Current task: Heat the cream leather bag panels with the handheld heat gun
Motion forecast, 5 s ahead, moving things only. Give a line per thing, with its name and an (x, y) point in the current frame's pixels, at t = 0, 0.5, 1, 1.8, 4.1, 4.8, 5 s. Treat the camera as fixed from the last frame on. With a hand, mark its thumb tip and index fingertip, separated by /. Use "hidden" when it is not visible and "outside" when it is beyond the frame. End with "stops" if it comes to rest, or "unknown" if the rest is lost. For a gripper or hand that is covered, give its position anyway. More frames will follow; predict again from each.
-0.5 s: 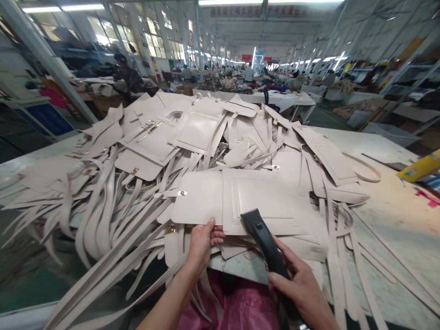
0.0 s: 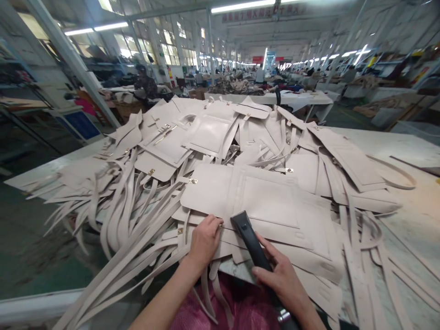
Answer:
black handheld heat gun with hose: (253, 247) (254, 249) (252, 249) (234, 245) (318, 199) (311, 206) (306, 218)
left hand: (220, 227)/(223, 227) (223, 223)/(226, 230) (215, 215)/(227, 215) (215, 207)/(227, 205) (269, 261)/(269, 255) (278, 193)/(286, 196) (278, 193)/(288, 194)
right hand: (257, 270)/(254, 235) (256, 271)/(254, 235) (259, 275)/(251, 238) (240, 268)/(237, 232) (314, 193)/(314, 188) (309, 210)/(313, 201) (306, 217)/(309, 209)

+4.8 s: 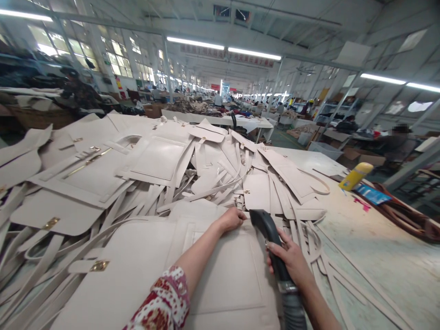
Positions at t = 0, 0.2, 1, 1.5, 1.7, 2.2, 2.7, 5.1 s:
black handheld heat gun with hose: (271, 240) (268, 256) (275, 258) (256, 245) (255, 242) (199, 242) (216, 252) hidden
left hand: (241, 225)/(248, 226) (240, 225)/(250, 224) (242, 226)/(251, 221) (237, 229)/(243, 210) (220, 281)/(232, 267) (209, 313)/(209, 320) (174, 240)/(177, 234) (208, 298)/(235, 270)
right hand: (270, 248)/(272, 231) (268, 257)/(270, 240) (273, 272)/(278, 248) (252, 250)/(257, 232) (247, 247)/(255, 227) (190, 247)/(187, 228) (211, 261)/(212, 227) unknown

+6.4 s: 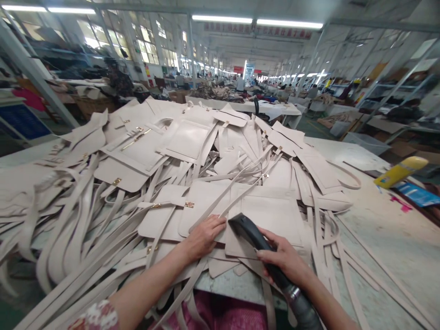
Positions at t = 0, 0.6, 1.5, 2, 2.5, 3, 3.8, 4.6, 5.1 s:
black handheld heat gun with hose: (257, 242) (261, 258) (268, 267) (268, 267) (243, 276) (240, 277) (251, 197) (273, 227) (270, 229)
cream leather bag panel with gold clasp: (237, 214) (237, 214) (237, 214) (237, 214) (237, 214) (237, 214) (234, 225) (235, 227) (234, 241)
left hand: (213, 238)/(229, 228) (215, 244)/(227, 229) (230, 257)/(230, 256) (228, 264)/(222, 265) (207, 248)/(219, 236) (204, 221)/(211, 221) (228, 191)/(227, 187) (239, 198)/(232, 192) (233, 210)/(231, 211)
right hand: (261, 257)/(253, 228) (265, 288)/(261, 248) (269, 289)/(270, 253) (271, 291)/(271, 253) (255, 316)/(243, 264) (253, 321)/(240, 264) (246, 195)/(243, 187) (272, 232)/(275, 217) (269, 234)/(272, 214)

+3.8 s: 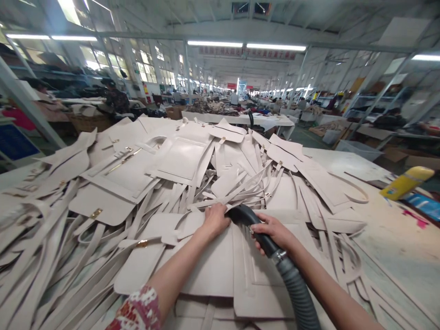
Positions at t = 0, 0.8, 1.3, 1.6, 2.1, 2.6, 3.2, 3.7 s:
black handheld heat gun with hose: (256, 227) (287, 271) (284, 276) (319, 275) (354, 271) (313, 269) (336, 281) outside
cream leather bag panel with gold clasp: (237, 258) (240, 264) (246, 293) (243, 306) (249, 313) (248, 319) (237, 329) outside
left hand: (228, 218)/(227, 212) (242, 226)/(233, 218) (235, 244)/(234, 245) (231, 260)/(228, 265) (232, 264)/(230, 266) (224, 276)/(229, 274) (214, 278)/(215, 275) (218, 291)/(219, 297)
right hand: (250, 226)/(245, 214) (289, 283)/(288, 253) (285, 285)/(284, 250) (315, 269)/(313, 251) (350, 267)/(347, 249) (309, 262)/(305, 249) (328, 286)/(330, 257) outside/(255, 320)

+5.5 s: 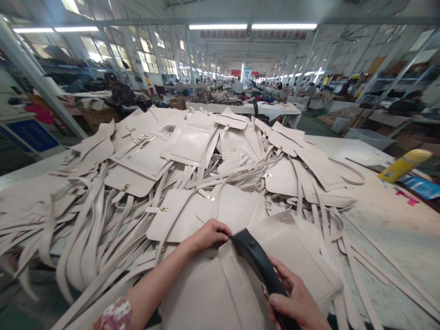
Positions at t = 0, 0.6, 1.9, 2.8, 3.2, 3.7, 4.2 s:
black handheld heat gun with hose: (261, 266) (263, 291) (258, 281) (313, 278) (306, 264) (309, 242) (306, 251)
cream leather bag panel with gold clasp: (241, 280) (245, 291) (258, 297) (242, 285) (247, 276) stops
left hand: (229, 241)/(234, 241) (229, 255)/(233, 257) (241, 264)/(245, 268) (246, 249)/(251, 231) (284, 229)/(287, 231) (281, 233)/(286, 224) (281, 232)/(285, 226)
right hand: (268, 299)/(260, 254) outside/(265, 283) (274, 329)/(258, 271) (318, 294)/(315, 267) (307, 280)/(307, 253) (310, 249)/(307, 231) (305, 260)/(307, 236)

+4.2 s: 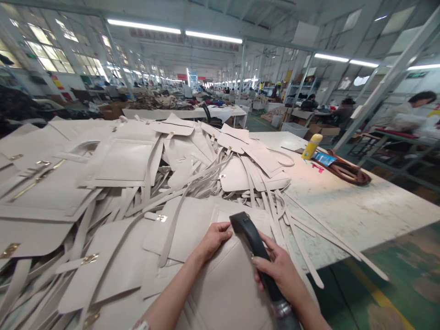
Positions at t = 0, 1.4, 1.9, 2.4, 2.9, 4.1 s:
black handheld heat gun with hose: (255, 246) (276, 296) (290, 273) (296, 268) (317, 291) (273, 302)
cream leather bag panel with gold clasp: (210, 295) (202, 287) (205, 287) (209, 287) (192, 294) (186, 298)
left hand: (236, 235)/(241, 225) (211, 213)/(212, 219) (211, 214)/(211, 222) (213, 218)/(213, 208) (256, 283)/(261, 254) (251, 276)/(256, 264)
right hand: (253, 257)/(256, 230) outside/(275, 285) (292, 300)/(290, 260) (294, 279)/(298, 254) (319, 309)/(319, 276) outside/(273, 292)

